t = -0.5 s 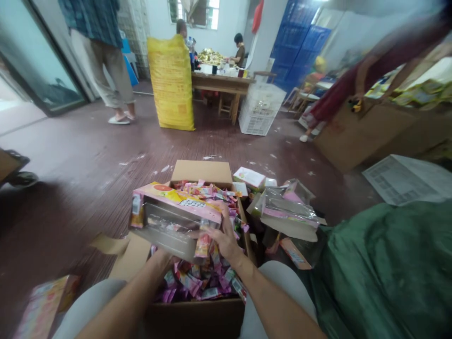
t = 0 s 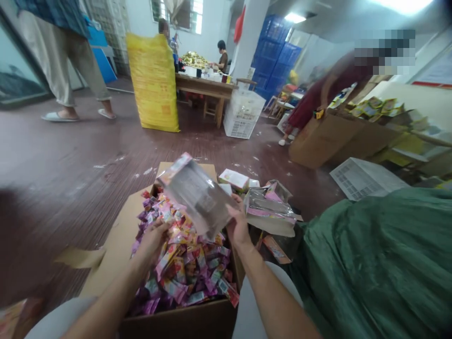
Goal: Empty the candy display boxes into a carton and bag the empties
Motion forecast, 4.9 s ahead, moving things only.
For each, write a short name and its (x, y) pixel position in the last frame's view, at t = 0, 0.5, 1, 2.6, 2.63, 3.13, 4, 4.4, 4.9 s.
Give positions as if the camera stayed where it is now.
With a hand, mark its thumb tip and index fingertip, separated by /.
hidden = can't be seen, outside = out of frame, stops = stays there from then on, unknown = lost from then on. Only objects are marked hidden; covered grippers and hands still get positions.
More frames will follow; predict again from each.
pink and yellow candy display box: (198, 195) (242, 194) (281, 194) stops
left hand: (177, 225)/(168, 228) (174, 227)/(167, 228) (176, 253)/(177, 232) unknown

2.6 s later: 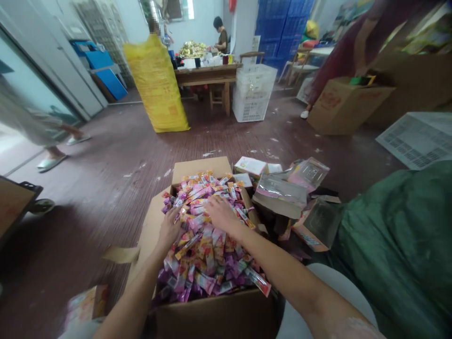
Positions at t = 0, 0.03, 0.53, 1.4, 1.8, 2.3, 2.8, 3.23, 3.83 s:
right hand: (205, 216)/(201, 209) (205, 218)/(203, 207) (211, 252)/(209, 234) (202, 187)/(208, 177) (200, 200)/(200, 190) (207, 189)/(204, 189) (217, 192)/(218, 190) (196, 177)/(199, 175) (216, 211)/(218, 200)

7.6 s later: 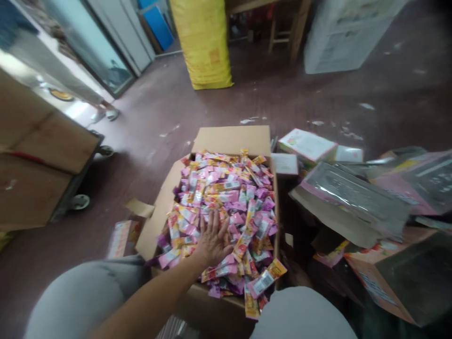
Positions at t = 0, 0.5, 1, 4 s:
pink and yellow candy display box: (124, 239) (124, 239) (124, 239) (116, 213)
left hand: (235, 246)/(230, 219) (222, 245)/(226, 232) (83, 237)/(97, 230) (111, 218)/(116, 216)

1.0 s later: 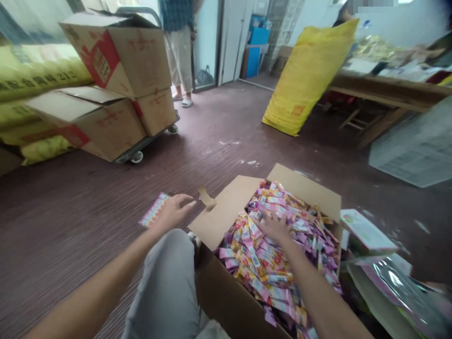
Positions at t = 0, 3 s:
pink and yellow candy display box: (155, 211) (177, 187)
left hand: (192, 202)/(193, 201) (175, 190)/(175, 189)
right hand: (259, 217)/(264, 212) (260, 242)/(257, 224)

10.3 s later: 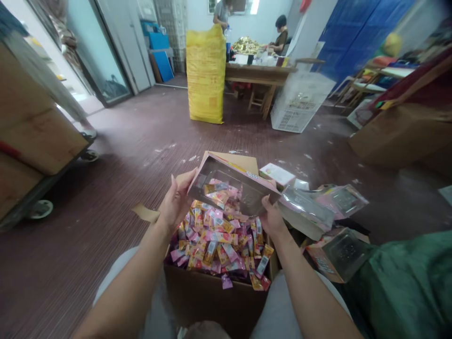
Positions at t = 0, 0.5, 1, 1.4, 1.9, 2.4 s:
pink and yellow candy display box: (232, 187) (297, 177) (354, 218) (358, 234) (353, 243) (353, 243)
left hand: (174, 175)/(196, 172) (222, 213)/(214, 191) (212, 232)/(216, 224) (216, 221)/(222, 216) (203, 210)/(203, 196) (215, 215)/(215, 206)
right hand: (260, 197)/(262, 183) (322, 201)/(304, 192) (384, 251)/(345, 229) (380, 254)/(347, 238) (218, 221)/(219, 200) (239, 204)/(238, 190)

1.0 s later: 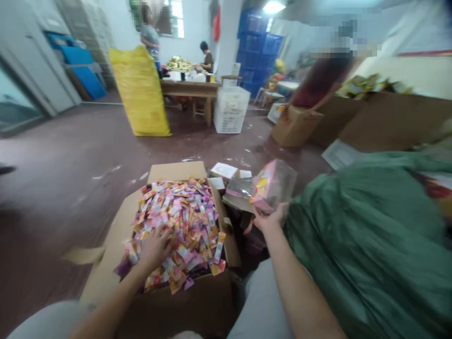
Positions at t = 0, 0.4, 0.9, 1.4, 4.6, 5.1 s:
pink and yellow candy display box: (273, 187) (277, 198) (278, 205) stops
open cardboard carton of candy: (177, 237) (177, 237) (177, 237) (177, 237) (148, 229) (148, 228)
left hand: (169, 241)/(173, 232) (167, 228)/(174, 222) (156, 223)/(153, 210) (172, 224)/(172, 216) (73, 280)/(37, 294) unknown
right hand: (286, 202)/(267, 197) (285, 206)/(270, 203) (173, 228)/(171, 208) (193, 206)/(191, 193) (158, 257)/(179, 255) (206, 188)/(206, 195)

